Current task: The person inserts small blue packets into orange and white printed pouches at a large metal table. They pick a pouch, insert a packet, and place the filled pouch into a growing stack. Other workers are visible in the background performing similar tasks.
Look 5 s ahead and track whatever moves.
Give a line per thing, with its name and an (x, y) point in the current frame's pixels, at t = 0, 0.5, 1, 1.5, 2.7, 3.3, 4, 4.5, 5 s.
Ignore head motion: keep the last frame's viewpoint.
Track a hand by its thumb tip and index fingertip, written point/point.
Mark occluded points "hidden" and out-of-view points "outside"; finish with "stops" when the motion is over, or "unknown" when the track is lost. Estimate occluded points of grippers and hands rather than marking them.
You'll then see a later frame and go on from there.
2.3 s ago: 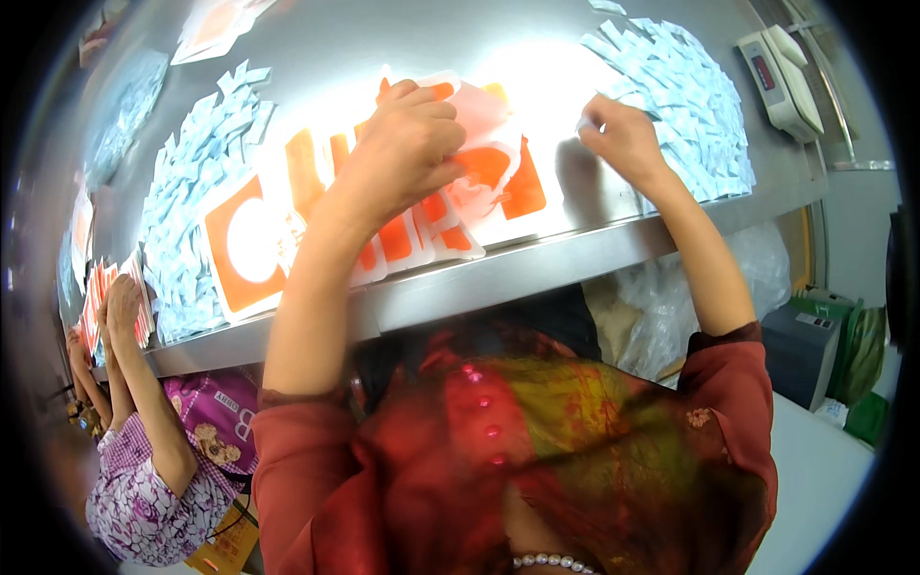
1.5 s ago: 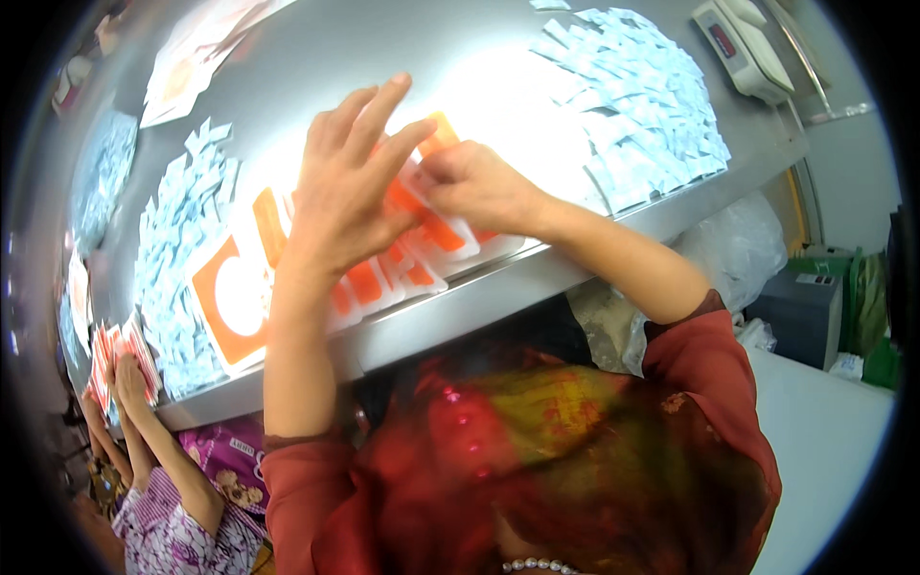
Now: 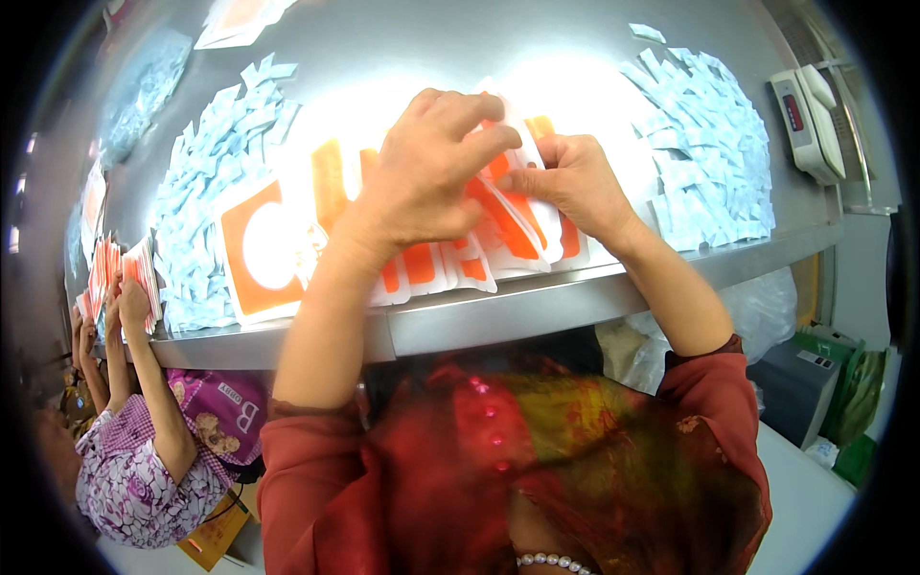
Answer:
orange and white printed pouch: (515, 198) (514, 207) (500, 213) (498, 203) (515, 200) (501, 208) (500, 223) (485, 237) hidden
orange and white printed pouch: (561, 216) (561, 216) (561, 216) (561, 216) (561, 216) (561, 216) (541, 212) (528, 209) (512, 224)
left hand: (474, 177)/(495, 154) (476, 162)/(484, 160) (489, 182)/(493, 184) (478, 198)/(495, 184) (470, 215)/(458, 205) (474, 217)/(500, 162) (462, 231)/(461, 206) (459, 227)/(456, 203) (486, 188)/(499, 157)
right hand: (502, 177)/(511, 180) (500, 175)/(527, 199) (511, 192)/(516, 189) (509, 181)/(523, 181) (563, 159)/(555, 127) (509, 199)/(494, 187) (551, 177)/(566, 165) (537, 198)/(550, 215) (495, 189)/(535, 201)

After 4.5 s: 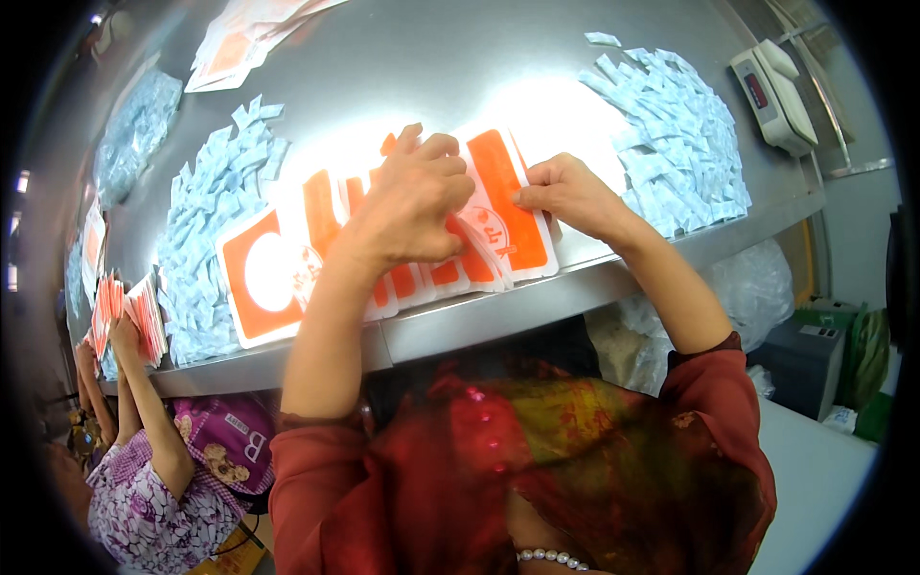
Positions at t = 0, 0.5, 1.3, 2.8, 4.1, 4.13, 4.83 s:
orange and white printed pouch: (506, 201) (491, 212) (486, 210) (507, 192) (503, 188) (502, 189) (482, 193)
left hand: (446, 232)/(441, 208) (468, 191)/(476, 161) (470, 186)/(467, 176) (465, 195)/(454, 195) (457, 214)/(419, 202) (457, 215)/(419, 202) (471, 217)/(424, 199)
right hand: (518, 198)/(532, 213) (477, 194)/(516, 201) (495, 170)/(510, 195) (505, 162)/(517, 166) (533, 139)/(525, 137) (558, 128)/(550, 121) (523, 115)/(546, 108)

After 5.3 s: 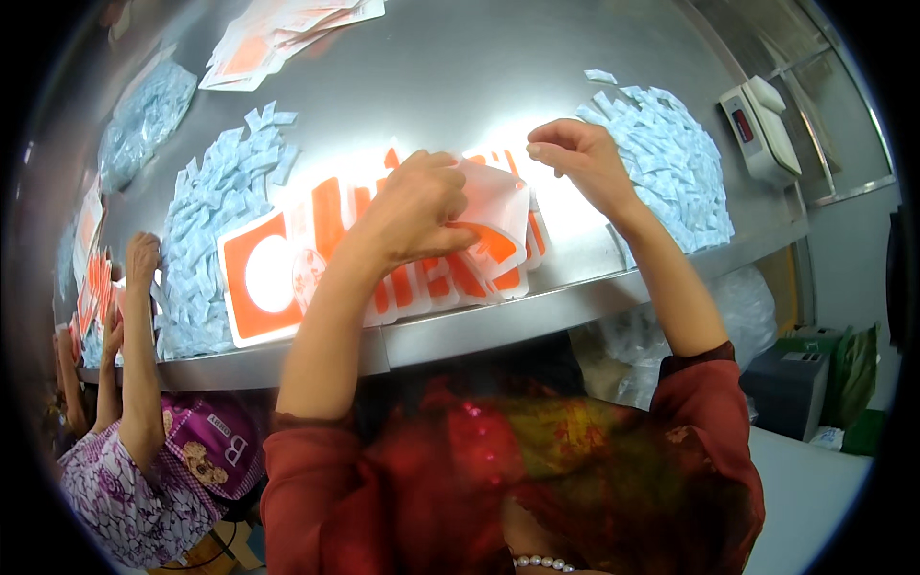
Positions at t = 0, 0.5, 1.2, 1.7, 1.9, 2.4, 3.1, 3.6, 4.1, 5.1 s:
orange and white printed pouch: (489, 216) (483, 218) (485, 213) (485, 207) (474, 214) (462, 255) hidden hidden hidden hidden
orange and white printed pouch: (506, 273) (506, 273) (506, 273) (506, 273) (506, 273) (506, 273) (506, 273) (496, 204) (498, 188) (497, 187)
small blue packet: (532, 175) (535, 207) (547, 149) hidden hidden hidden hidden hidden hidden hidden
left hand: (470, 242)/(432, 220) (460, 245)/(427, 224) (463, 238)/(434, 222) (468, 232)/(457, 200) (495, 232)/(498, 157) (501, 242)/(439, 221) (482, 219)/(457, 218) (481, 207)/(454, 212) (475, 208)/(455, 212) (485, 205)/(464, 205)
right hand: (530, 149)/(531, 145) (525, 187)/(534, 181) (538, 165)/(550, 165) (504, 210)/(499, 201) (495, 219)/(483, 217) (526, 193)/(519, 202) (521, 207)/(523, 197) (496, 210)/(507, 190) (515, 185)/(509, 159) (512, 187)/(535, 192)

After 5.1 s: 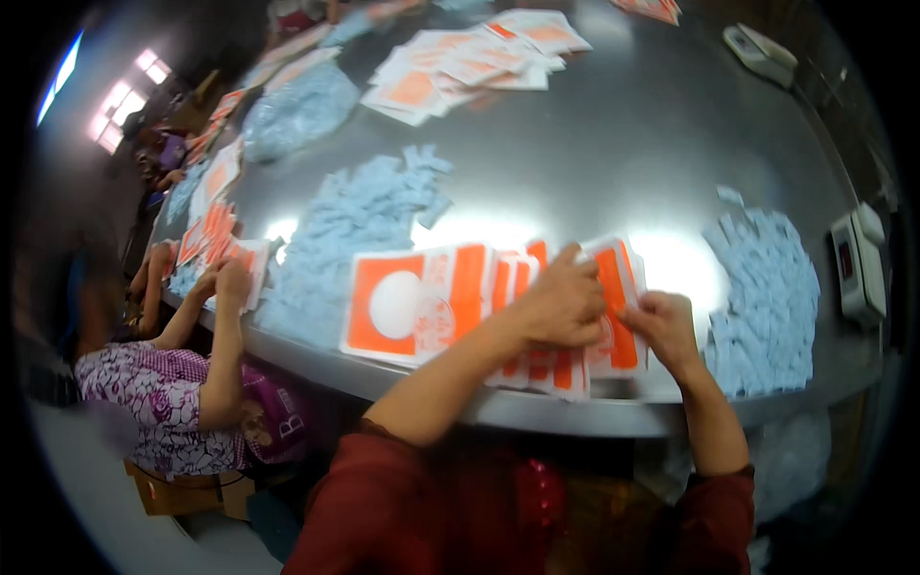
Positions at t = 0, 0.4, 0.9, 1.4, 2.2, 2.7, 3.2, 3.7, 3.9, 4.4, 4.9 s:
orange and white printed pouch: (609, 313) (614, 323) (612, 328) (606, 329) (609, 327) (605, 318) (607, 324) (605, 323) (592, 330) stops
orange and white printed pouch: hidden (630, 286) (630, 286) (630, 286) (630, 286) (630, 286) (630, 286) (630, 286) (630, 286) (618, 297) (613, 297)
small blue packet: hidden hidden hidden hidden hidden (716, 312) (684, 292) hidden hidden hidden hidden
left hand: (595, 326)/(578, 320) (587, 319)/(610, 301) (586, 312)/(604, 290) (579, 318)/(584, 311) (572, 329)/(557, 316) (581, 340)/(559, 315) (585, 344)/(561, 318) (581, 338)/(580, 308) (592, 327)/(610, 292) (574, 331)/(565, 317) (571, 332)/(572, 308)
right hand: (623, 313)/(641, 322) (611, 310)/(632, 323) (606, 311)/(627, 331) (618, 308)/(630, 320) (626, 303)/(635, 314) (716, 317)/(724, 313) (695, 287)/(694, 273) (615, 324)/(616, 303) (600, 333)/(594, 320) (634, 309)/(644, 304) (624, 317)/(638, 330)

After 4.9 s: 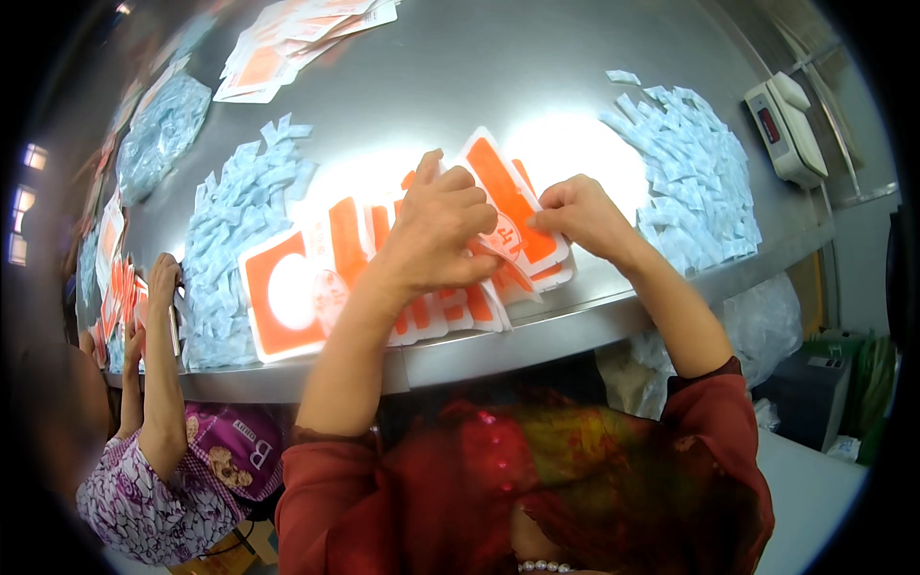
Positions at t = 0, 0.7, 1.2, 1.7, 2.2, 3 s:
orange and white printed pouch: (515, 204) (499, 240) (509, 236) (503, 238) (523, 234) (504, 232)
small blue packet: hidden hidden hidden hidden (647, 195) (527, 190)
left hand: (481, 256)/(472, 230) (499, 245)/(493, 224) (497, 238)/(496, 217) (480, 258)/(478, 238) (484, 253)/(474, 242) (500, 235)/(500, 222)
right hand: (536, 224)/(556, 233) (510, 224)/(532, 244) (518, 209)/(528, 219) (525, 226)/(531, 230) (657, 212)/(649, 204) (524, 216)/(538, 196)

